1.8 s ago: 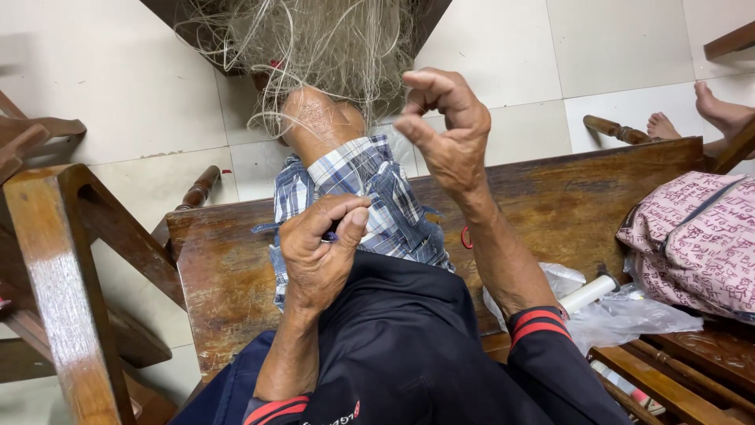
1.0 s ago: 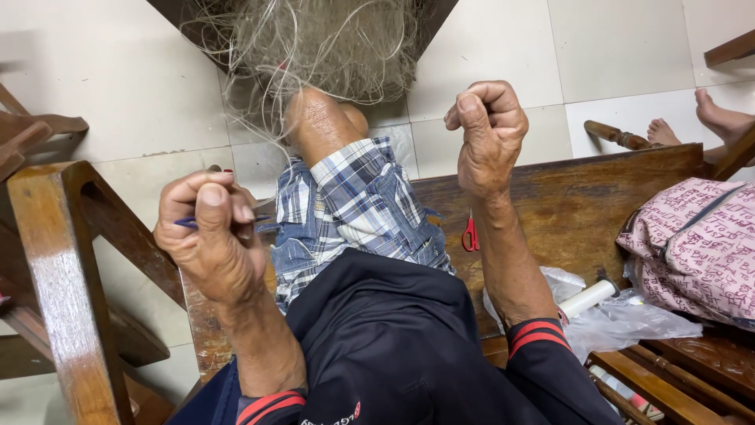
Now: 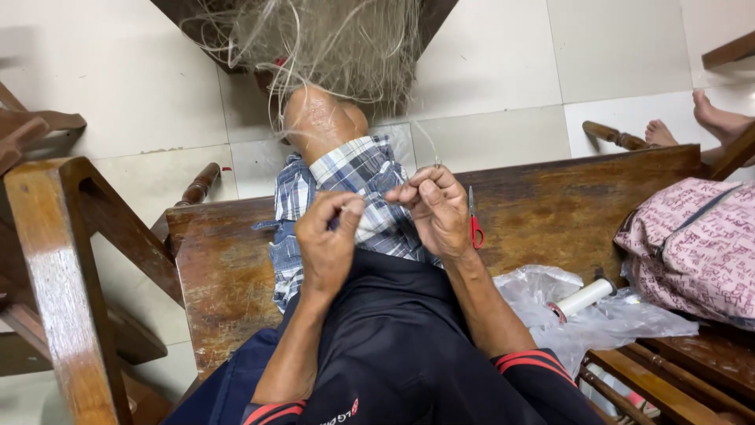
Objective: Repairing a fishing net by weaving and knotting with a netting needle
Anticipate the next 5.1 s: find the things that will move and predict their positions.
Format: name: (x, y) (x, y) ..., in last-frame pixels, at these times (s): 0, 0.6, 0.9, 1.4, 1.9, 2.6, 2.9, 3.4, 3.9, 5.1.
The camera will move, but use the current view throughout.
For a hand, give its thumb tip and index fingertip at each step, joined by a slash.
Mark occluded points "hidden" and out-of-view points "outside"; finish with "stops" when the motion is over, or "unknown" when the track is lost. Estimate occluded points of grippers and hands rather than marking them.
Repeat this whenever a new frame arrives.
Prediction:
blue netting needle: (334, 221) (251, 192) (190, 219) (149, 230) (116, 208) (149, 195) (150, 200) (151, 201) (173, 157) (233, 134)
white net line: (380, 198) (345, 172) (328, 175) (353, 175) (363, 175) (358, 155) (347, 149) (351, 152) (348, 136) (362, 159)
translucent fishing net: (324, 42) (319, 45) (333, 39) (333, 39) (324, 34) (320, 6) (311, 20) (318, 45) (329, 60) (339, 52)
left hand: (358, 202)/(360, 195) (243, 164)/(248, 164) (169, 193)/(171, 195) (101, 233)/(107, 221) outside/(20, 270) (111, 161)/(113, 159) (118, 173)/(116, 162) (102, 168)/(130, 174) (144, 111)/(158, 121) (228, 92)/(227, 93)
right hand: (425, 183)/(416, 180) (441, 163)/(440, 154) (449, 155)/(451, 148) (531, 139)/(528, 135) (572, 141)/(570, 135) (561, 129)/(563, 127) (550, 111)/(549, 105) (553, 112)/(551, 110) (533, 128)/(529, 123) (471, 141)/(477, 132)

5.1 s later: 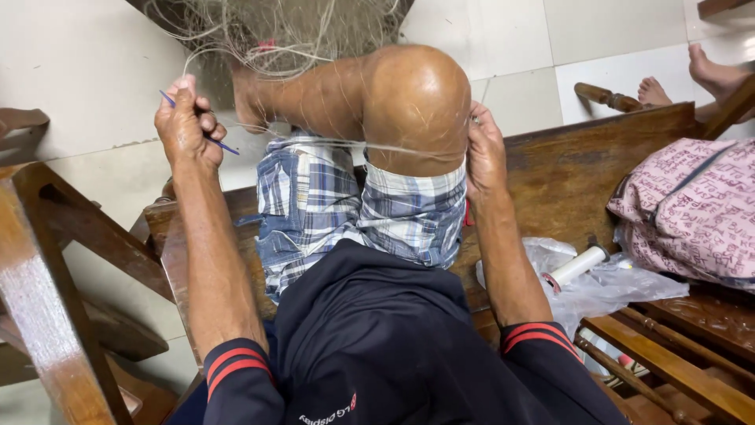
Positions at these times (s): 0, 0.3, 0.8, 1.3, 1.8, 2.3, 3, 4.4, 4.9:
blue netting needle: (201, 124) (232, 130) (277, 205) (366, 206) (347, 156) (300, 187) (312, 206) (313, 216) (298, 217)
white net line: (342, 143) (355, 149) (383, 166) (389, 135) (420, 89) (391, 166) (364, 182) (347, 200) (342, 203)
translucent fishing net: (307, 26) (310, 27) (305, 25) (297, 23) (307, 18) (301, 23) (301, 19) (268, 63) (260, 77)
left hand: (190, 78)/(189, 79) (222, 85)/(220, 85) (291, 174)/(271, 170) (357, 163)/(391, 155) (334, 107)/(345, 83) (275, 153)/(295, 160) (301, 169)/(311, 178) (291, 180)/(306, 194) (275, 180)/(293, 190)
right hand: (457, 117)/(463, 107) (466, 111)/(472, 103) (483, 107)/(496, 91) (540, 114)/(534, 100) (531, 122)/(521, 114) (503, 109)/(501, 100) (426, 195)/(410, 179) (396, 180)/(389, 181) (408, 177)/(402, 178)

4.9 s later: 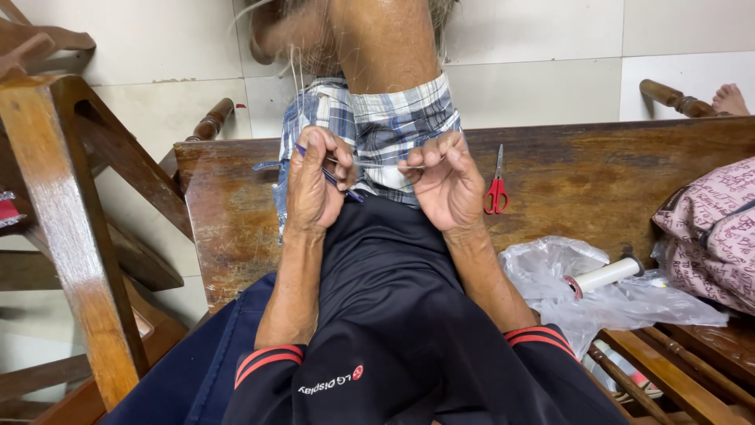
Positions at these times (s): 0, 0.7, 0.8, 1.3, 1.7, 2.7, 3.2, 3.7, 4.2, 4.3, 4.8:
blue netting needle: (330, 175) (300, 169) (285, 168) (262, 161) (259, 159) (234, 141) (230, 139) (234, 144) (238, 147) (237, 147) (249, 144)
white net line: (377, 166) (362, 164) (357, 159) (344, 160) (343, 156) (322, 127) (330, 135) (333, 148) (336, 147) (337, 147) (355, 141)
translucent fishing net: (313, 14) (298, 16) (294, 9) (289, 10) (285, 13) (279, 26) (283, 23) (285, 15) (297, 3) (298, 3) outside
left hand: (312, 131)/(329, 145) (281, 125)/(295, 143) (264, 124)/(281, 141) (237, 118)/(256, 131) (232, 116)/(251, 129) (194, 90)/(218, 101) (202, 92)/(212, 98) (202, 105)/(210, 108) (200, 106)/(212, 113) (200, 105)/(212, 112) (215, 101)/(226, 108)
right hand: (451, 149)/(444, 149) (444, 136)/(437, 138) (447, 136)/(438, 136) (433, 139)/(433, 132) (438, 137)/(441, 131) (434, 128)/(436, 125) (440, 132)/(444, 133) (451, 130)/(448, 129) (437, 119)/(426, 114) (435, 115)/(428, 115) (466, 102)/(462, 102)

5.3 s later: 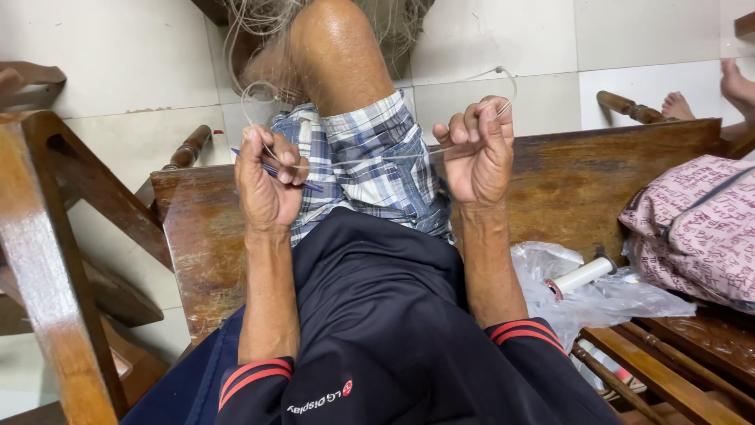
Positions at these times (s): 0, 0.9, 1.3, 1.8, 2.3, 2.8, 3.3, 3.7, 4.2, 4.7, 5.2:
blue netting needle: (277, 170) (298, 165) (297, 165) (299, 166) (303, 167) (299, 168) (295, 166) stops
white net line: (372, 159) (393, 165) (392, 169) (388, 166) (377, 158) (368, 153) stops
translucent fishing net: (307, 14) (380, 33) stops
left hand: (253, 131)/(265, 139) (284, 127)/(295, 136) (289, 128)/(299, 138) (304, 131)/(312, 131) (300, 126)/(307, 137) (287, 127)/(296, 135) (281, 124)/(289, 131) stops
right hand: (489, 105)/(482, 106) (511, 108)/(499, 106) (453, 125)/(460, 106) (432, 121)/(439, 118) (455, 118)/(453, 121) (453, 120)/(449, 125) (447, 124)/(444, 128) (450, 120)/(448, 125) (439, 129)/(440, 124) (445, 136)/(445, 136) (458, 123)/(455, 124)

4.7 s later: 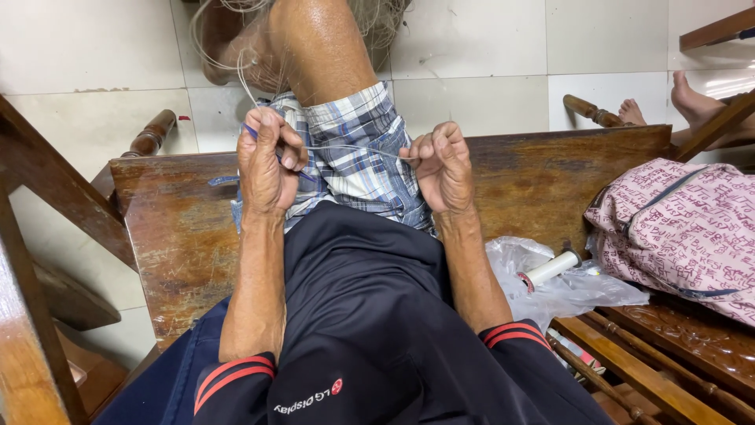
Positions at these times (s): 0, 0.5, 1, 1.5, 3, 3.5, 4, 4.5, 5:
blue netting needle: (281, 155) (277, 159) (271, 158) (263, 155) (259, 152) (264, 146) (283, 126) (323, 209) (363, 192)
white net line: (356, 146) (357, 144) (356, 143) (352, 144) (355, 150) (355, 155) (360, 155) (366, 159) (398, 155)
left hand: (268, 112)/(276, 121) (265, 112)/(274, 120) (256, 112)/(265, 119) (249, 112)/(258, 119) (245, 105)/(253, 109) (260, 101)/(261, 107) (306, 89)/(295, 87) (344, 168)/(346, 163) (387, 158)/(389, 148)
right hand: (439, 133)/(437, 132) (451, 120)/(448, 121) (454, 122)/(449, 125) (450, 114)/(445, 114) (439, 126)/(432, 126) (435, 126)/(429, 127) (446, 128)/(443, 131) (443, 132)/(436, 133) (440, 132)/(434, 133)

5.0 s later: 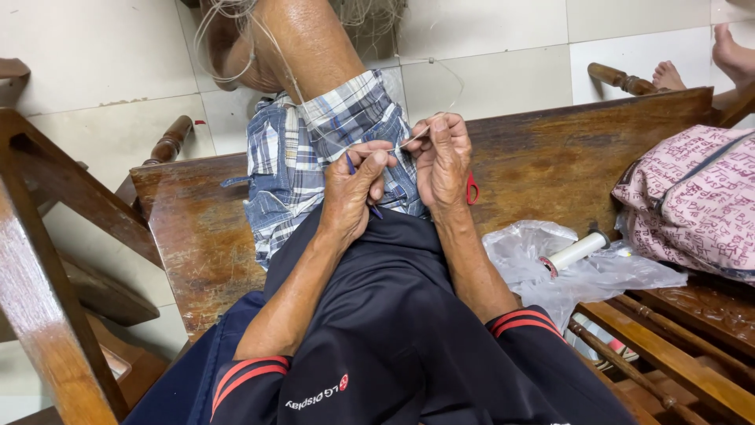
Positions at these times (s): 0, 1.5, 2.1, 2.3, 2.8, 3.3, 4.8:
white net line: (398, 146) (400, 155) (402, 152) (401, 154) (400, 153) (404, 152) (390, 169)
left hand: (385, 151)/(387, 140) (386, 146)/(388, 150) (388, 146)/(389, 150) (388, 146)/(389, 150) (389, 146)/(391, 151) (392, 146)/(397, 145) (361, 140)/(365, 137)
right hand: (441, 119)/(435, 120) (425, 140)/(429, 130) (423, 142)/(430, 128) (423, 145)/(429, 131) (432, 146)/(435, 142) (436, 146)/(438, 144) (417, 129)/(411, 118)

